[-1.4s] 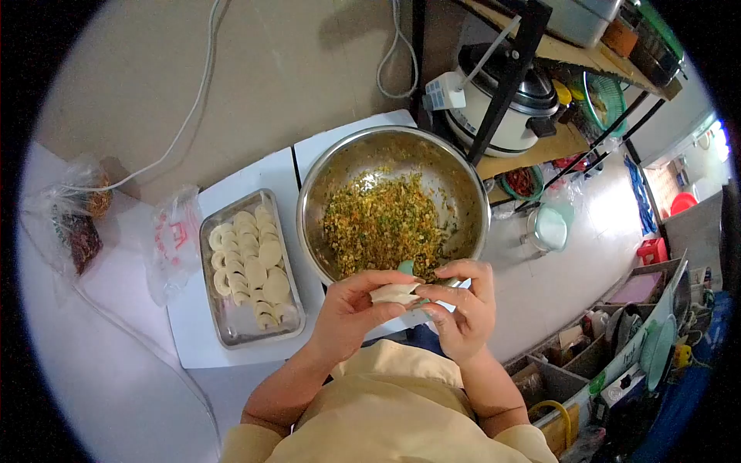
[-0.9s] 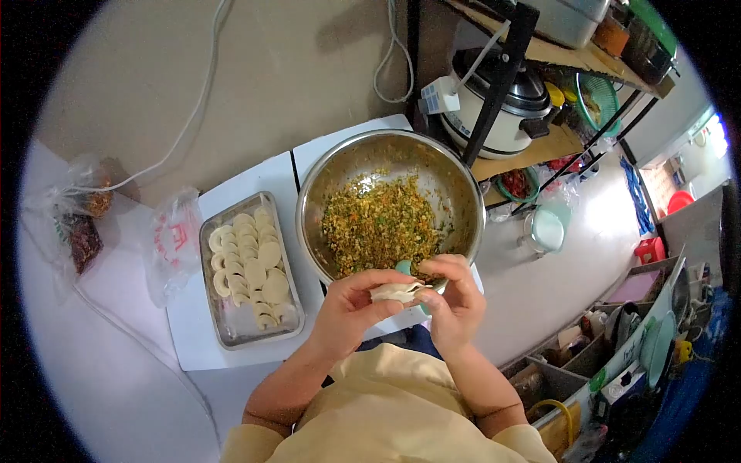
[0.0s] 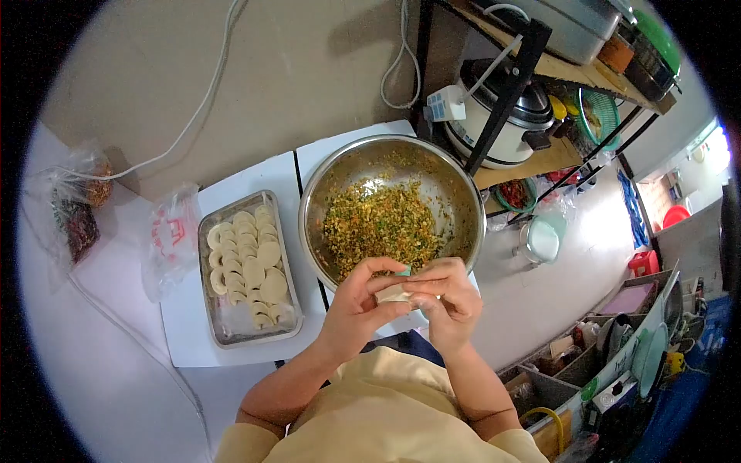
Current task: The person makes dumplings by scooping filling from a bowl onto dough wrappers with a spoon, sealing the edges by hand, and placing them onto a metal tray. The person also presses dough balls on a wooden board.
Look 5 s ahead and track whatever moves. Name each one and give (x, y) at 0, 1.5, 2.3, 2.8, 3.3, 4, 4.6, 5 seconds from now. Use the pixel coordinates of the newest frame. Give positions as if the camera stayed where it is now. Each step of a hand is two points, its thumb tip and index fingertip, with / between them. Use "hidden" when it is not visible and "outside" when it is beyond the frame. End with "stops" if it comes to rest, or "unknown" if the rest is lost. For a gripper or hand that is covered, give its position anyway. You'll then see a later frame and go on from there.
dumpling: (395, 294) (384, 278) (381, 287) (387, 288) (389, 286) (391, 305) (349, 319) (277, 312)
left hand: (405, 302)/(400, 268) (387, 283)/(388, 267) (405, 300)/(410, 277) (403, 301)/(410, 287) (400, 301)/(408, 291) (399, 303)/(408, 300) (362, 312)/(374, 307) (305, 317)/(316, 299)
right hand: (409, 294)/(412, 286) (408, 293)/(408, 300) (401, 283)/(397, 265) (398, 288)/(397, 277) (398, 286)/(398, 277) (394, 288)/(394, 282) (356, 297)/(351, 294) (294, 301)/(287, 294)

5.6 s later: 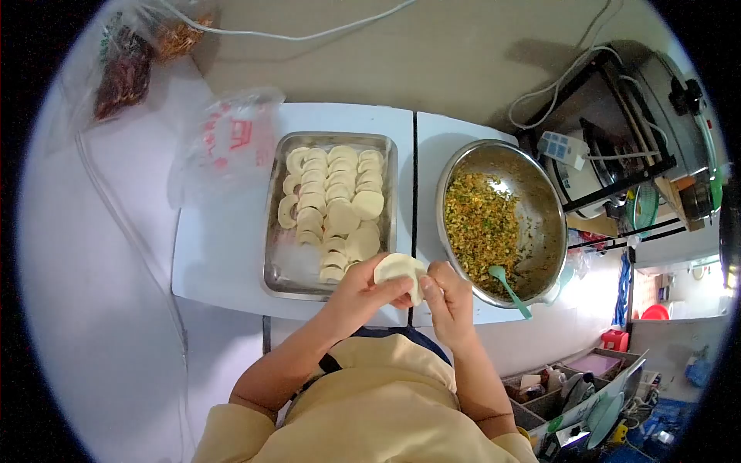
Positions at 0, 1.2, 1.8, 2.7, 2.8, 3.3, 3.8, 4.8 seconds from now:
mint green spoon: (509, 291) (509, 291) (509, 291) (509, 291) (510, 291) (537, 290) (527, 294) (524, 286)
dumpling: (401, 275) (331, 265) (308, 251) (325, 251) (327, 251) (338, 252) stops
round dumpling wrapper: (342, 216) (342, 216) (342, 216) (348, 213) (358, 210) (446, 272) (461, 270) (508, 259)
left hand: (408, 280)/(413, 273) (335, 275)/(337, 251) (301, 253)/(298, 242) (347, 212)/(337, 209) (352, 207)/(344, 203) (434, 256)/(448, 248) (468, 256)/(469, 253) (506, 246)/(518, 249)
right hand: (426, 279)/(426, 292) (346, 290)/(339, 258) (438, 292)/(433, 278) (525, 316)/(533, 291) (515, 315)/(520, 296) (547, 295)/(544, 293) (547, 295)/(535, 295) (521, 323)/(531, 304)

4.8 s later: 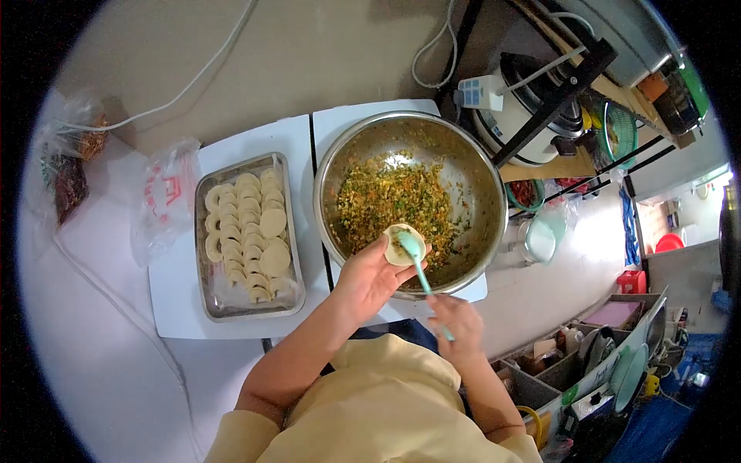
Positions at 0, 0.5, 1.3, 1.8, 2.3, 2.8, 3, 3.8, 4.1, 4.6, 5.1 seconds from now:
mint green spoon: (421, 275) (413, 271) (439, 272) (444, 272) (452, 273) (463, 273) stops
round dumpling wrapper: (402, 245) (394, 238) (397, 241) (418, 266) (425, 277) (425, 291) (426, 297) (424, 288) (433, 282) (428, 285) (434, 281)
left hand: (384, 234)/(412, 231) (373, 228)/(398, 225) (387, 245)/(405, 228) (401, 256)/(425, 242) (418, 277)/(436, 252) (428, 316)/(437, 266) (426, 316)/(442, 273) (430, 303)/(439, 268) (425, 295)/(437, 266) (426, 292)/(441, 270) (420, 280)/(438, 269)
right hand: (432, 319)/(435, 296) (427, 322)/(424, 299) (450, 300)/(451, 282) (436, 297)/(442, 283) (438, 306)/(442, 295) (435, 312)/(440, 299) (432, 314)/(432, 293) (438, 292)/(446, 279) (446, 296)/(460, 277) (440, 290)/(449, 278) (450, 277)/(450, 266)

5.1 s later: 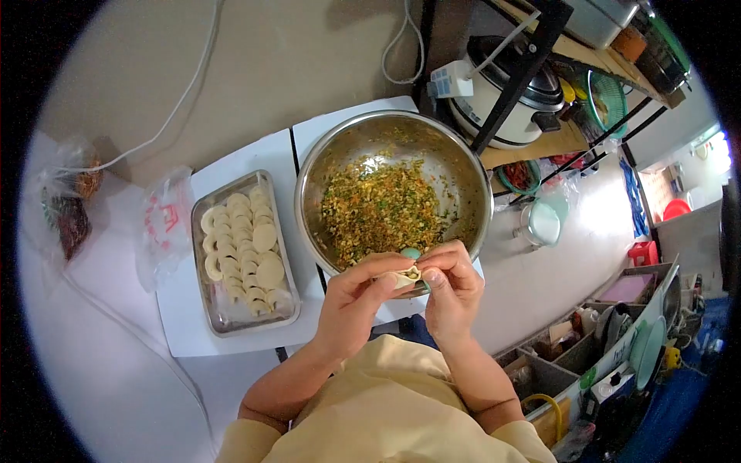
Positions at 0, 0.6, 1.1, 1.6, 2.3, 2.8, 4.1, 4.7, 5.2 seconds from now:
round dumpling wrapper: (404, 278) (395, 278) (394, 282) (392, 278) (383, 280) (389, 276) (394, 274) (395, 279) (396, 303)
left hand: (388, 278)/(406, 266) (392, 280)/(392, 270) (394, 289)/(393, 275) (402, 291)/(393, 248) (403, 285)/(395, 230) (410, 281)/(404, 228) (411, 285)/(417, 269) (403, 289)/(411, 274) (404, 300)/(413, 292)
right hand: (421, 273)/(420, 261) (417, 275)/(419, 255) (414, 279)/(416, 269) (406, 285)/(410, 258) (403, 278)/(399, 264) (400, 268)/(401, 262) (405, 271)/(401, 257) (400, 276)/(397, 267) (396, 278)/(389, 267)

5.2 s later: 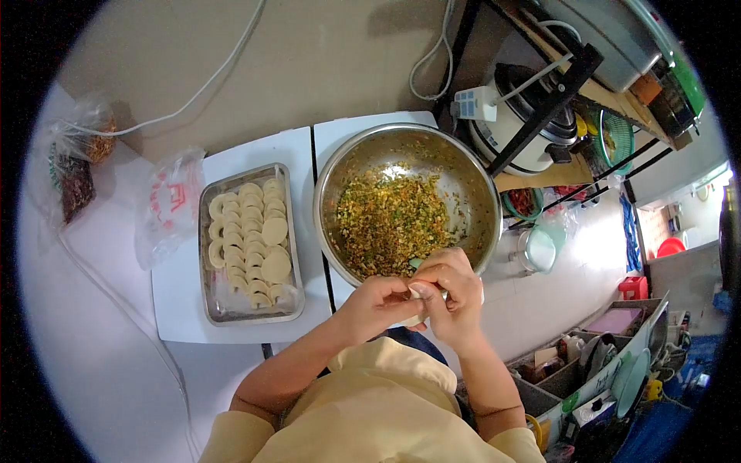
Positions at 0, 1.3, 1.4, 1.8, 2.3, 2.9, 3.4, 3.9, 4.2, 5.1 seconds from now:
mint green spoon: (418, 265) (418, 265) (418, 265) (418, 265) (418, 265) (418, 265) (418, 265) (418, 265) (418, 265) (428, 283)
round dumpling wrapper: (413, 308) (292, 294) (279, 292) (256, 285) (242, 287) (254, 318) (225, 301) (231, 295) hidden hidden
left hand: (420, 306)/(428, 299) (321, 299)/(332, 275) (311, 300)/(321, 279) (273, 292)/(287, 282) (256, 292)/(268, 282) (283, 329)/(285, 298) (232, 307)/(230, 291) (233, 299)/(226, 291) (242, 283)/(233, 273) (269, 269)/(264, 257)
right hand: (418, 284)/(412, 273) (320, 283)/(310, 271) (308, 282)/(302, 269) (286, 288)/(301, 300) (285, 295)/(295, 308) (277, 310)/(273, 302) (262, 321)/(246, 299) (307, 318)/(300, 300) (385, 318)/(382, 317) (429, 305)/(430, 287)

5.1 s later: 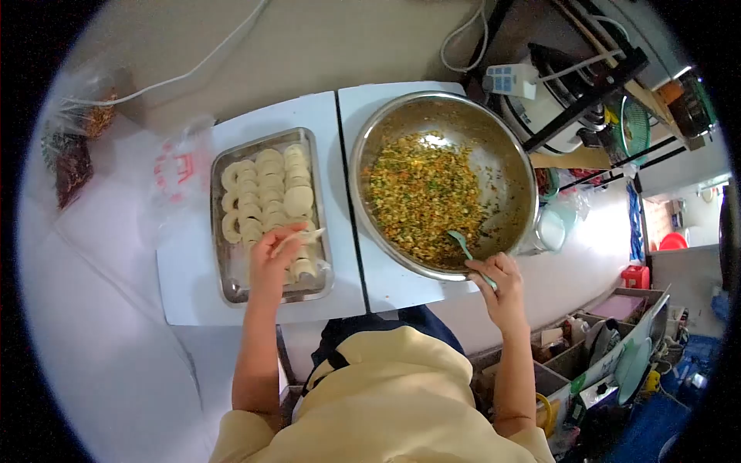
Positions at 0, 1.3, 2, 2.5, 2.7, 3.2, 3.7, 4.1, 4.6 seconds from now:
mint green spoon: (472, 258) (480, 261) (460, 247) (449, 250) (461, 253) (495, 254) (484, 254) (477, 257) (480, 261)
round dumpling wrapper: (303, 237) (381, 243) (434, 218) (431, 210) (424, 212) (414, 229) (408, 231) (403, 236) (403, 237)
left hand: (300, 242)/(293, 229) (372, 232)/(384, 222) (420, 201)/(441, 195) (413, 197)/(432, 193) (411, 195)/(430, 188) (409, 215)/(424, 205) (401, 220)/(415, 207) stops
right hand: (473, 281)/(475, 262) (509, 257)/(495, 259) (477, 291)/(483, 269) (459, 309)/(458, 285) (475, 315)/(478, 292) (517, 261)/(510, 259) (513, 253)/(501, 256) (507, 259)/(494, 259) (520, 259)/(503, 262)

